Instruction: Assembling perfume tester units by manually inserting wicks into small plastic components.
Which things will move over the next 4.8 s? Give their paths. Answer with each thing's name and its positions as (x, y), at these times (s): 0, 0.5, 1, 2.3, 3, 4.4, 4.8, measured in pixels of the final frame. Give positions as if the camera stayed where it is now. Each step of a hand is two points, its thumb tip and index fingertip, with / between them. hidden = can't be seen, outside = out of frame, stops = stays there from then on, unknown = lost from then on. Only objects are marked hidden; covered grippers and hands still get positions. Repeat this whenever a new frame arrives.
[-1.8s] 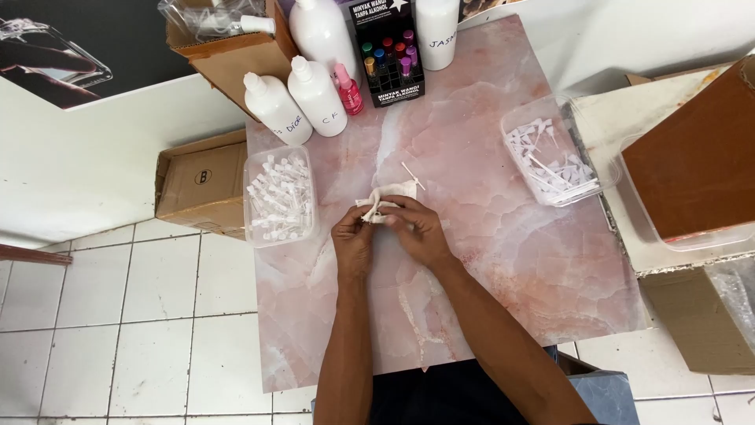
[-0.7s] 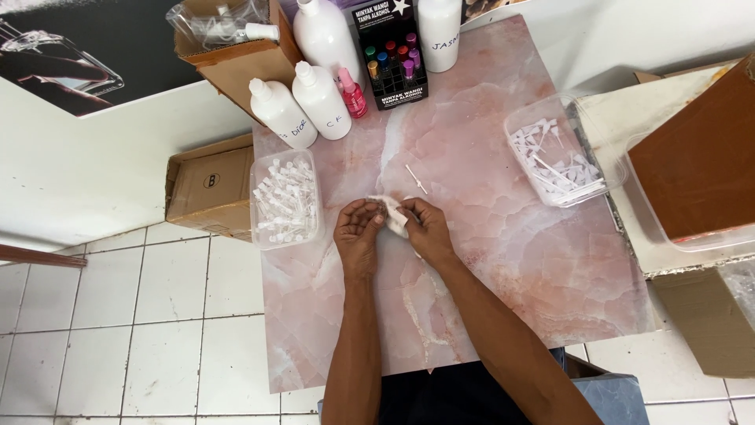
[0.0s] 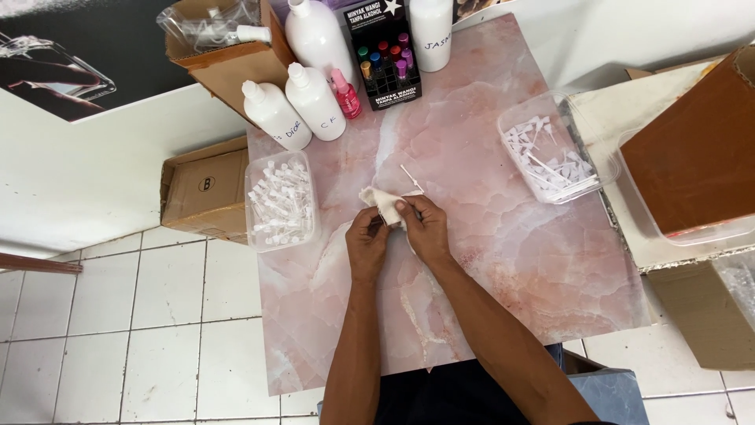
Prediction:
cream wiping cloth: (387, 204) (377, 212) (392, 212) (371, 200) (385, 229) (403, 251) (403, 251)
small clear tester vial: (381, 221) (363, 222) (370, 215) (371, 215) (349, 224) (379, 199) (393, 204)
white cotton swab: (410, 178) (410, 178) (410, 178) (410, 178) (410, 178) (405, 197) (410, 203)
left hand: (395, 218)/(389, 210) (380, 214)/(377, 205) (373, 216)/(369, 206) (376, 218)/(375, 209) (343, 221)/(337, 213) (388, 200)/(380, 187) (400, 209)/(396, 193)
right hand: (397, 202)/(393, 203) (391, 217)/(384, 201) (401, 205)/(394, 207) (391, 219)/(381, 205) (393, 221)/(382, 216) (426, 194)/(428, 197) (416, 205)/(417, 201)

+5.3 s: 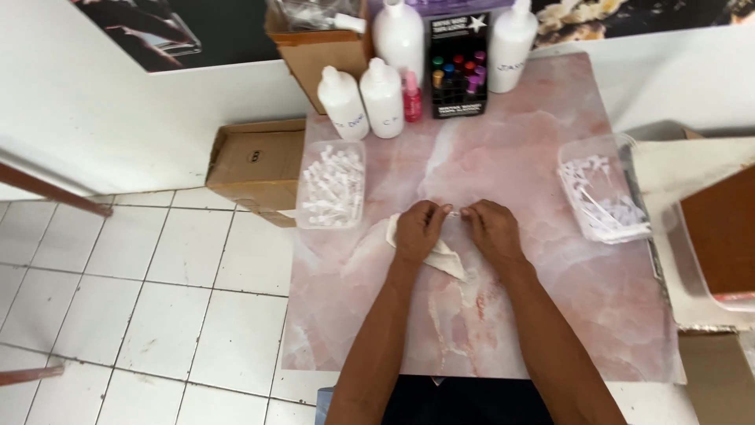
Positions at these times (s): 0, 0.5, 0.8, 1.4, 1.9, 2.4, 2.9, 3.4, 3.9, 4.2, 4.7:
small clear tester vial: (448, 213) (447, 216) (446, 215) (434, 209) (436, 210) (431, 210) (430, 206) (436, 216) stops
left hand: (449, 207)/(439, 215) (448, 219)/(451, 209) (446, 218)/(448, 204) (443, 215)/(437, 203) (436, 211)/(440, 202) (438, 213)/(439, 203) (439, 212)/(435, 199) (438, 205)/(440, 212) (436, 207)/(437, 202) (435, 207)/(436, 205) (447, 218)/(444, 202)

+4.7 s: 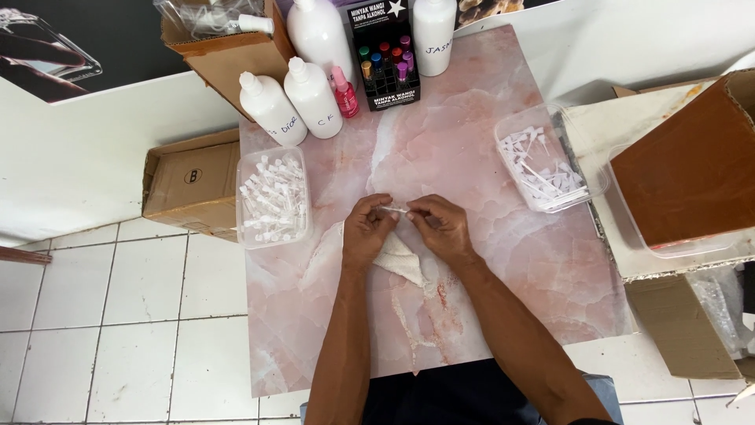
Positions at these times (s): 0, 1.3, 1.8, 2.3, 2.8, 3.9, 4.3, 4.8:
left hand: (396, 213)/(391, 197) (396, 211)/(389, 198) (392, 210)/(388, 201) (383, 213)/(391, 198) (381, 213)/(385, 198) (385, 211)/(387, 198) (387, 213)/(389, 200) (400, 217)/(392, 201)
right hand: (406, 213)/(404, 205) (409, 214)/(406, 214) (414, 211)/(412, 210) (412, 210)/(411, 209) (417, 214)/(409, 212) (423, 203)/(421, 205) (415, 207)/(411, 208) (414, 206)/(415, 217)

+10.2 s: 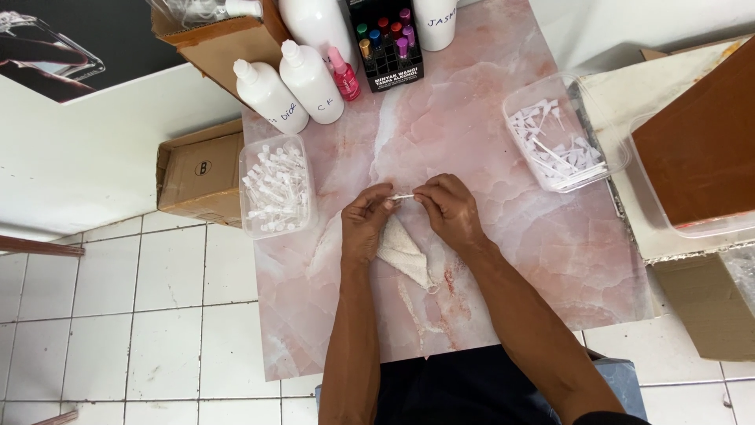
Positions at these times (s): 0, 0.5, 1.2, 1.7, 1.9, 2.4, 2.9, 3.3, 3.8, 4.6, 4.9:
small clear tester vial: (390, 198) (391, 198) (383, 190) (393, 192) (391, 193) (389, 192) (418, 211) hidden hidden hidden hidden
white cotton swab: (405, 196) (407, 196) (438, 177) (445, 175) stops
white plastic cap with applicator wick: hidden hidden hidden hidden hidden hidden hidden hidden hidden (527, 133) (455, 163)
left hand: (393, 201)/(390, 189) (396, 203)/(391, 188) (380, 194)/(373, 191) (394, 199)/(384, 188) (399, 202)/(392, 180) (393, 200)/(378, 173) (383, 212)/(371, 172) (502, 165)/(514, 147) (532, 172)/(535, 163) (541, 135)/(531, 112) (465, 157)/(456, 147)
right hand: (417, 192)/(413, 192) (420, 194)/(417, 196) (445, 177)/(448, 161) (406, 210)/(397, 200) (410, 209)/(397, 199) (407, 212)/(399, 202) (416, 215)/(408, 205) (526, 159)/(519, 148) (549, 136)/(545, 129) (538, 129)/(526, 117) (465, 160)/(459, 148)

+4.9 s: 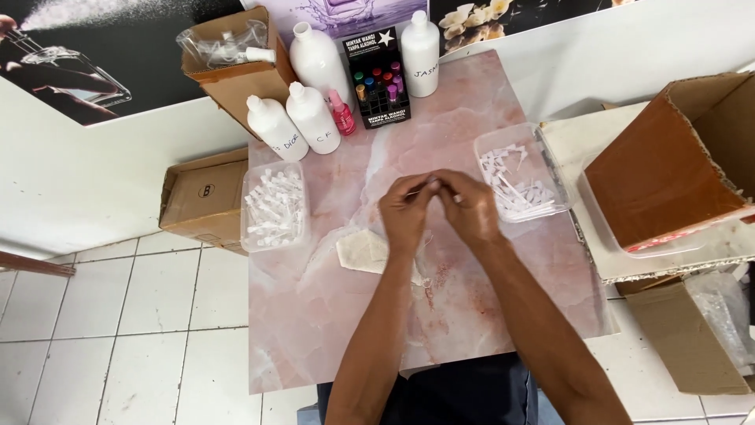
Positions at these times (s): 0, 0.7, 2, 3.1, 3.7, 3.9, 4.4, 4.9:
small clear tester vial: hidden (359, 198) (376, 208) (373, 204) (364, 199) (367, 199) (369, 203) (373, 211)
white plastic cap with applicator wick: (427, 187) (386, 190) (400, 182) (376, 196) (364, 205) (372, 200) (377, 199) (377, 206)
left hand: (437, 182)/(429, 173) (360, 199)/(360, 193) (386, 211)/(379, 199) (381, 209)/(373, 194) (374, 205)/(362, 188) (371, 203)/(364, 189) (363, 201)/(366, 194) (368, 210)/(374, 205)
right hand: (436, 185)/(430, 173) (386, 192)/(381, 180) (408, 179)/(405, 173) (381, 195)/(376, 192) (377, 208)/(371, 193) (378, 206)/(372, 192) (380, 204)/(376, 190) (381, 209)/(375, 197)

